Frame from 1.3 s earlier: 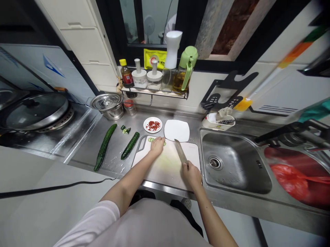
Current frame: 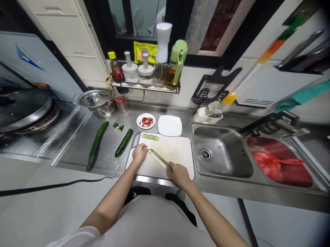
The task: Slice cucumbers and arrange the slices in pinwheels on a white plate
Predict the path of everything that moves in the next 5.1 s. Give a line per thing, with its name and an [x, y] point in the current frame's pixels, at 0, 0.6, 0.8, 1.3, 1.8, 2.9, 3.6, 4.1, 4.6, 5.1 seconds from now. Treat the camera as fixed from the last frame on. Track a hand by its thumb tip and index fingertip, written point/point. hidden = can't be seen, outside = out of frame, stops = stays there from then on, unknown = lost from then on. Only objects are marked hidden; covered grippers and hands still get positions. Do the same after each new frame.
kitchen knife: [161, 159] [160, 159] [159, 158] [159, 158] [159, 158] [169, 158] [173, 154] stops
round cucumber slice: [150, 152] [150, 151] [150, 151] [150, 152] [150, 151] [150, 151] [144, 140] stops
round cucumber slice: [157, 139] [157, 139] [157, 139] [157, 139] [157, 139] [157, 139] [157, 139] [157, 139] [158, 138] [155, 148]
left hand: [147, 149]/[147, 148] [147, 150]/[146, 148] [147, 150]/[146, 148] [147, 149]/[147, 148] [147, 150]/[147, 148] [150, 151]/[150, 150] [140, 139]/[142, 139] [151, 138]/[151, 135] [156, 139]/[158, 137] [152, 147]/[153, 146]
right hand: [170, 166]/[170, 168] [170, 167]/[169, 168] [170, 167]/[168, 168] [169, 167]/[167, 167] [170, 167]/[167, 167] [176, 168]/[176, 170] [179, 163]/[179, 166] stops

